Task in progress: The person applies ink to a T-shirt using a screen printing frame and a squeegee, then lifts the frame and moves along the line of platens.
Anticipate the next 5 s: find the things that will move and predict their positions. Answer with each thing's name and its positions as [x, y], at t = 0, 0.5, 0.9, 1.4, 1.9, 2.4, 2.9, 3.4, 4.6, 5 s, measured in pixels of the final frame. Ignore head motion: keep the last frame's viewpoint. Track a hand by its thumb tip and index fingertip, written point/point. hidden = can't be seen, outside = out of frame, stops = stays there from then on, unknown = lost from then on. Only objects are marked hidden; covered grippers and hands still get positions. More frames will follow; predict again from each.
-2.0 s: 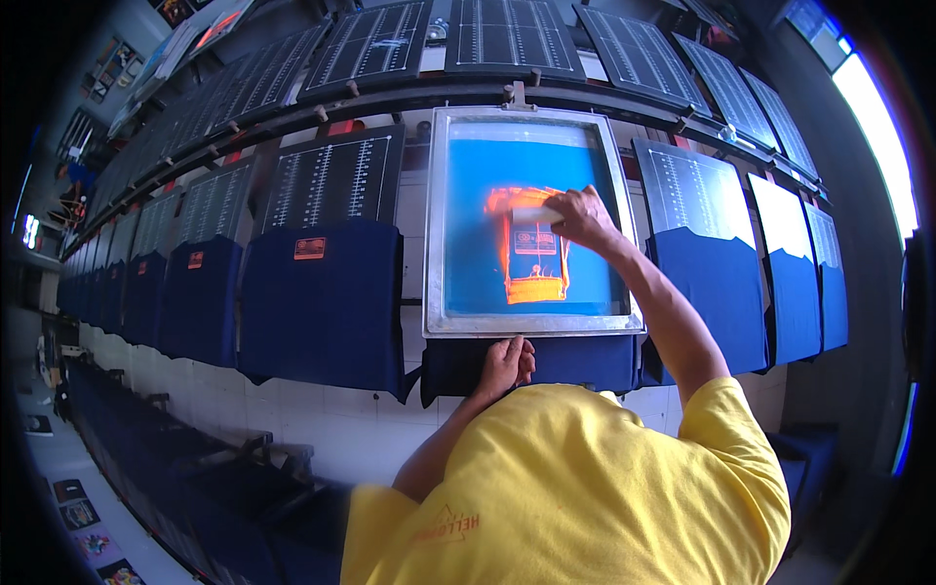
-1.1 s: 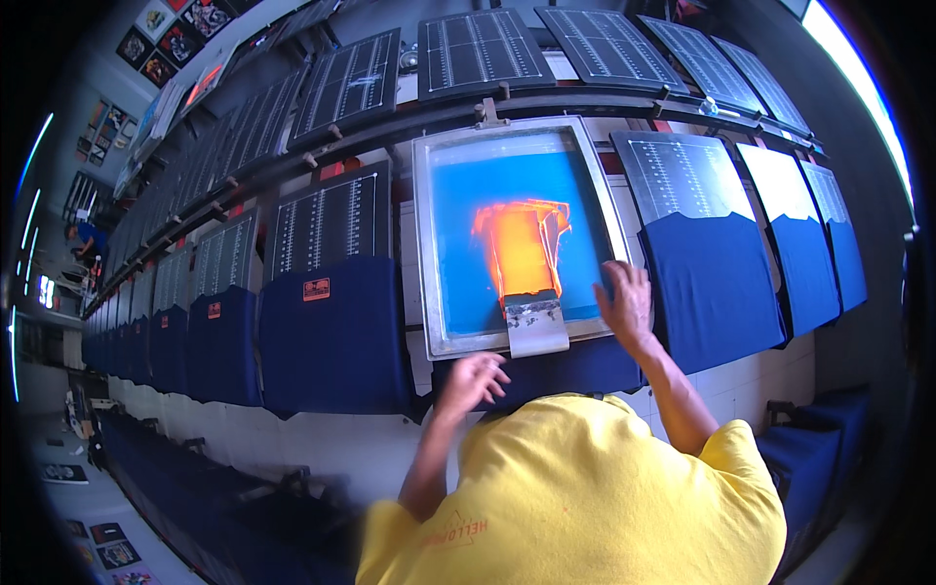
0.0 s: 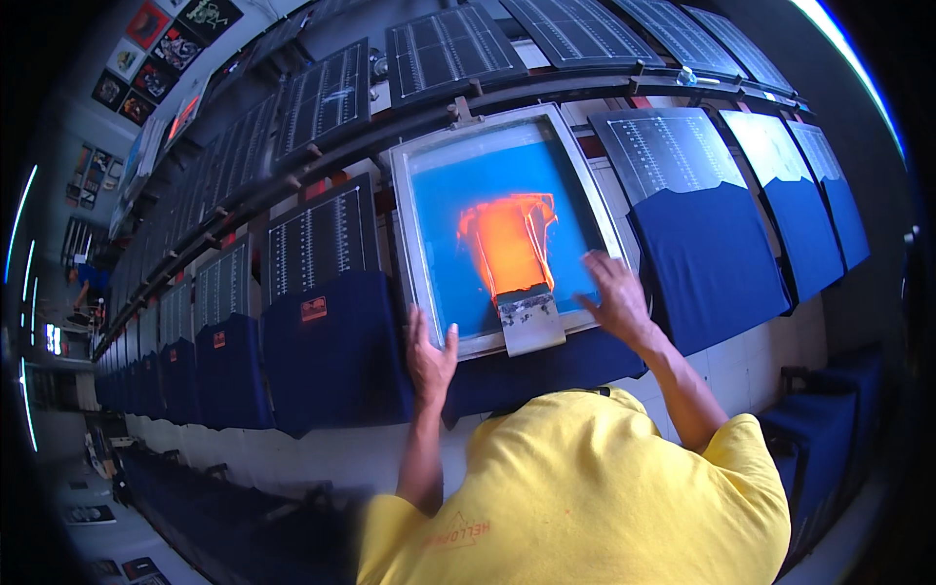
aluminium screen printing frame with blue mesh: [502, 227] [502, 227] [502, 227] [502, 227] [502, 227] [502, 227] [502, 227] [505, 221] [583, 201] [685, 197]
metal-handled squeegee: [529, 322] [523, 304] [521, 294] [518, 290] [505, 247] [515, 271] [530, 318] [786, 253] stops
left hand: [455, 328]/[429, 313] [510, 328]/[513, 303] [507, 316]/[511, 291] [503, 305]/[508, 280] [493, 264]/[497, 244] [496, 283]/[501, 264] [512, 352]/[512, 328] [428, 321]/[397, 314] [500, 307]/[481, 289] [631, 280]/[615, 264]
right hand: [579, 301]/[584, 266] [552, 322]/[538, 302] [544, 301]/[534, 288] [545, 296]/[534, 280] [532, 254]/[523, 243] [539, 274]/[531, 263] [535, 356]/[533, 319] [603, 267]/[619, 244] [680, 245]/[688, 222] [751, 242]/[758, 222]

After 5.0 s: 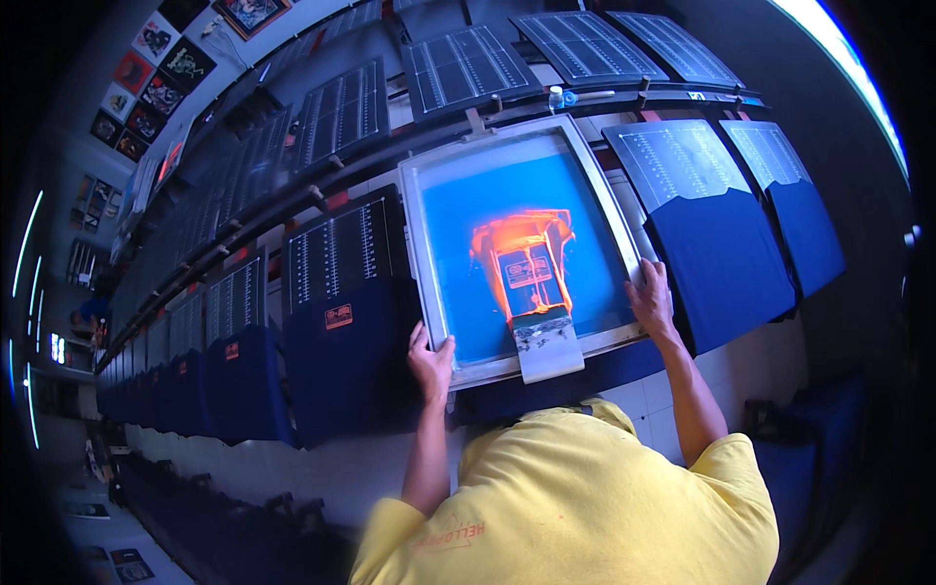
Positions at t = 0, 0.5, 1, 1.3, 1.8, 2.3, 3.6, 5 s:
aluminium screen printing frame with blue mesh: [521, 246] [538, 236] [538, 233] [537, 234] [538, 227] [531, 223] [540, 220] [542, 219]
metal-handled squeegee: [547, 347] [547, 347] [547, 347] [547, 347] [547, 347] [547, 347] [564, 201] [548, 200]
left hand: [448, 337]/[433, 322] [469, 320]/[455, 307] [474, 315]/[455, 304] [475, 315]/[455, 306] [481, 306]/[460, 298] [480, 300]/[449, 293] [562, 329]/[578, 342] [563, 330]/[577, 342]
right hand: [628, 285]/[641, 260] [638, 269]/[648, 247] [641, 265]/[651, 243] [642, 265]/[651, 242] [640, 256]/[649, 237] [634, 246]/[641, 227] [574, 212]/[571, 199] [567, 212]/[557, 201]

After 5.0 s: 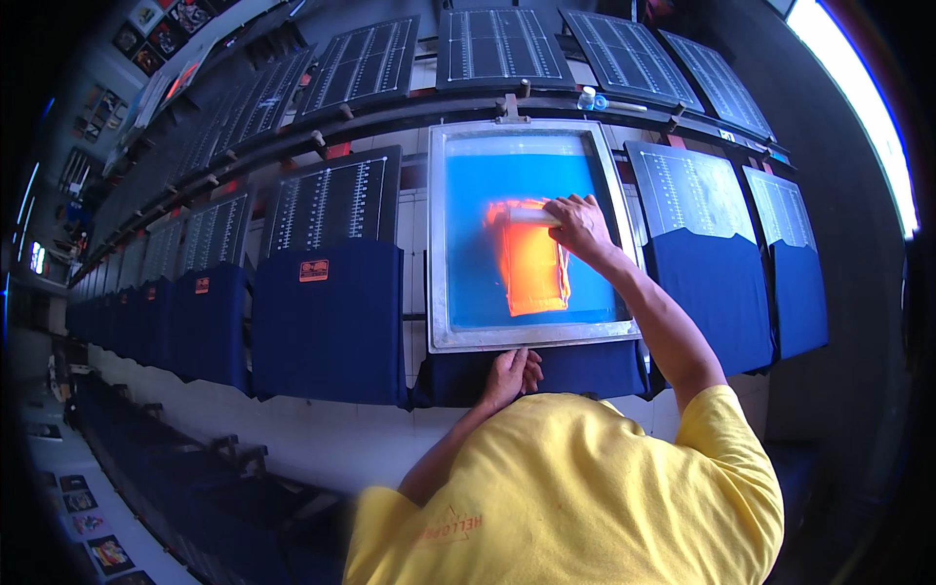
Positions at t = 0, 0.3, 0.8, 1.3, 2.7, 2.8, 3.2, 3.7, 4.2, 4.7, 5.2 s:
metal-handled squeegee: [534, 215] [536, 308] [538, 323] [545, 323] [545, 323] [545, 323] [543, 319] [547, 306] [542, 319] stops
left hand: [524, 346]/[537, 361] [524, 348]/[535, 359] [529, 351]/[541, 356] [448, 304]/[441, 288] [456, 312]/[438, 300] [465, 332]/[456, 321] [526, 349]/[531, 351] [535, 344]/[548, 349] [519, 360]/[530, 364] [441, 301]/[419, 285] [441, 304]/[425, 288]
right hand: [555, 230]/[547, 216] [557, 329]/[549, 304] [553, 352]/[552, 318] [619, 285]/[638, 263] [634, 269]/[648, 254] [627, 277]/[639, 255] [578, 357]/[564, 318] [577, 328]/[562, 293] [568, 352]/[554, 321] [624, 279]/[641, 264] [622, 282]/[638, 269]

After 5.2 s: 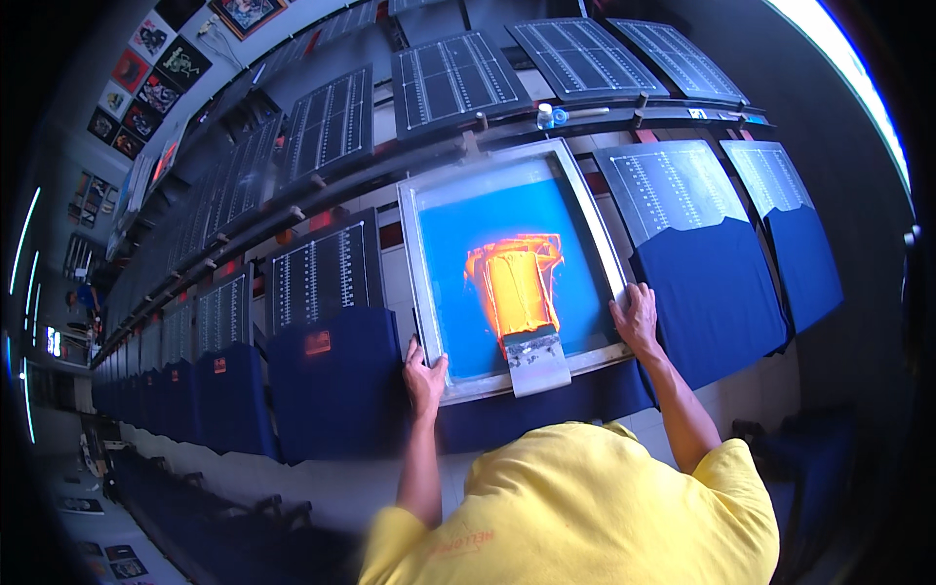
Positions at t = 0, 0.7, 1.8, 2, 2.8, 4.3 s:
metal-handled squeegee: [535, 363] [533, 351] [535, 343] [537, 353] [518, 279] [681, 313]
left hand: [443, 356]/[427, 343] [516, 384]/[519, 360] [518, 361]/[517, 340] [519, 375]/[523, 354] [496, 297]/[501, 279] [436, 358]/[411, 351]
right hand: [613, 304]/[626, 288] [563, 378]/[541, 345] [555, 355]/[543, 335] [558, 363]/[546, 346] [543, 292]/[534, 275] [610, 308]/[624, 287]

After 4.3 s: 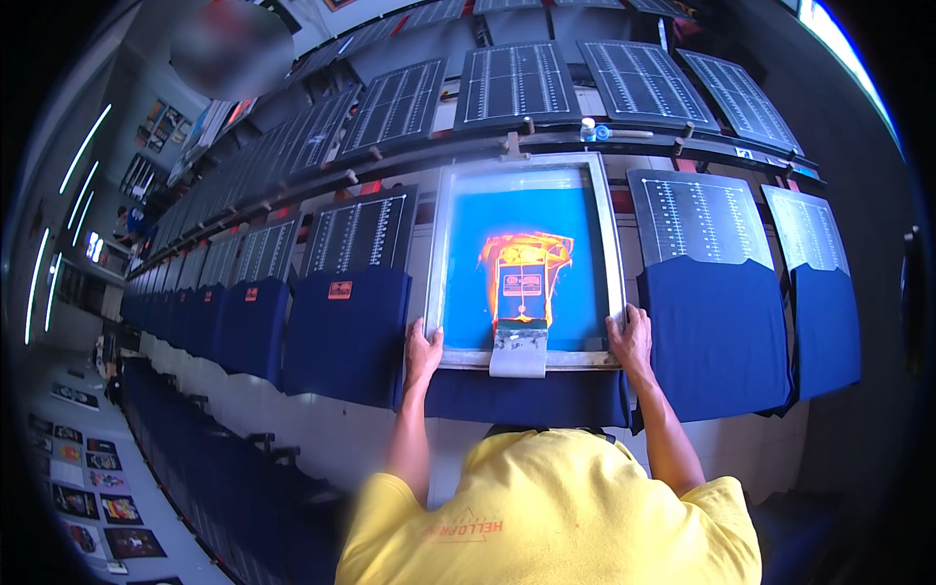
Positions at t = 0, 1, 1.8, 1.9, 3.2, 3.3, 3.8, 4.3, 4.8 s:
aluminium screen printing frame with blue mesh: [524, 259] [520, 260] [690, 279] [702, 275] [693, 261] [693, 260] [684, 262] [711, 262] [709, 263]
metal-handled squeegee: [519, 350] [519, 350] [519, 350] [519, 350] [519, 350] [519, 350] [519, 350] [714, 345] [716, 327]
left hand: [439, 329]/[420, 318] [435, 314]/[429, 305] [630, 339]/[619, 332] [646, 330]/[634, 325] [642, 314]/[631, 308] [643, 314]/[631, 310] [632, 311]/[613, 308] [658, 341]/[654, 328] [702, 365]/[709, 371]
right hand: [609, 321]/[628, 305] [609, 315]/[625, 300] [762, 328]/[772, 312] [768, 323]/[777, 308] [762, 306]/[769, 297] [762, 306]/[770, 296] [761, 296]/[769, 283] [732, 372]/[732, 338] [736, 342]/[734, 322]

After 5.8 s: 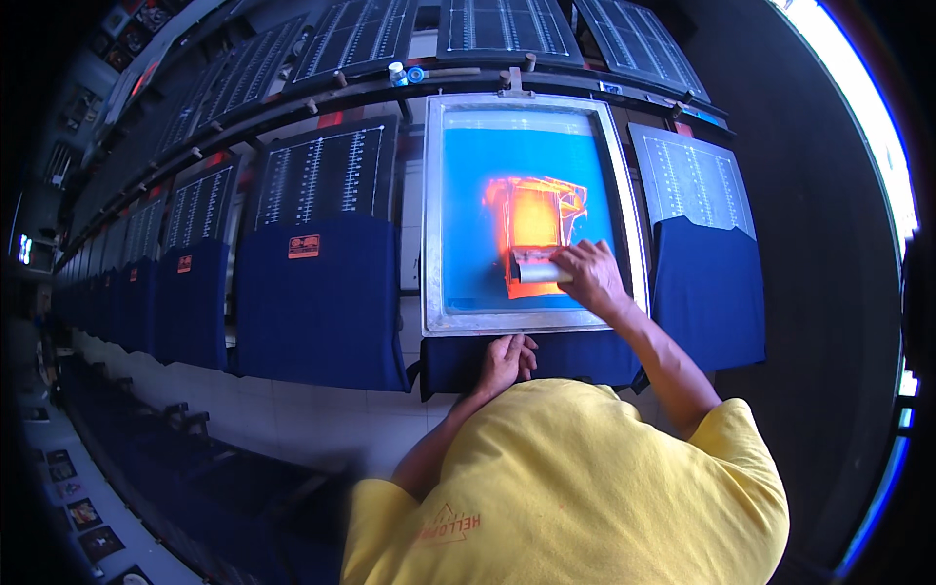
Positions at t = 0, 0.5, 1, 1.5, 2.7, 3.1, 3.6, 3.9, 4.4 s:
metal-handled squeegee: [541, 266] [537, 264] [540, 255] [529, 307] [530, 310] [534, 304] [531, 288] [526, 250] [534, 284]
left hand: [519, 330]/[532, 346] [518, 333]/[530, 350] [516, 331]/[526, 344] [514, 339]/[524, 343] [435, 280]/[411, 263] [514, 331]/[523, 310] [513, 306]/[523, 282] [510, 265]/[518, 243] [517, 300]/[527, 276]
right hand: [561, 282]/[556, 262] [557, 282]/[552, 260] [562, 275]/[558, 252] [541, 345]/[544, 307] [620, 273]/[638, 260] [562, 340]/[548, 303] [555, 306]/[549, 284] [549, 259]/[544, 247] [557, 296]/[551, 276]

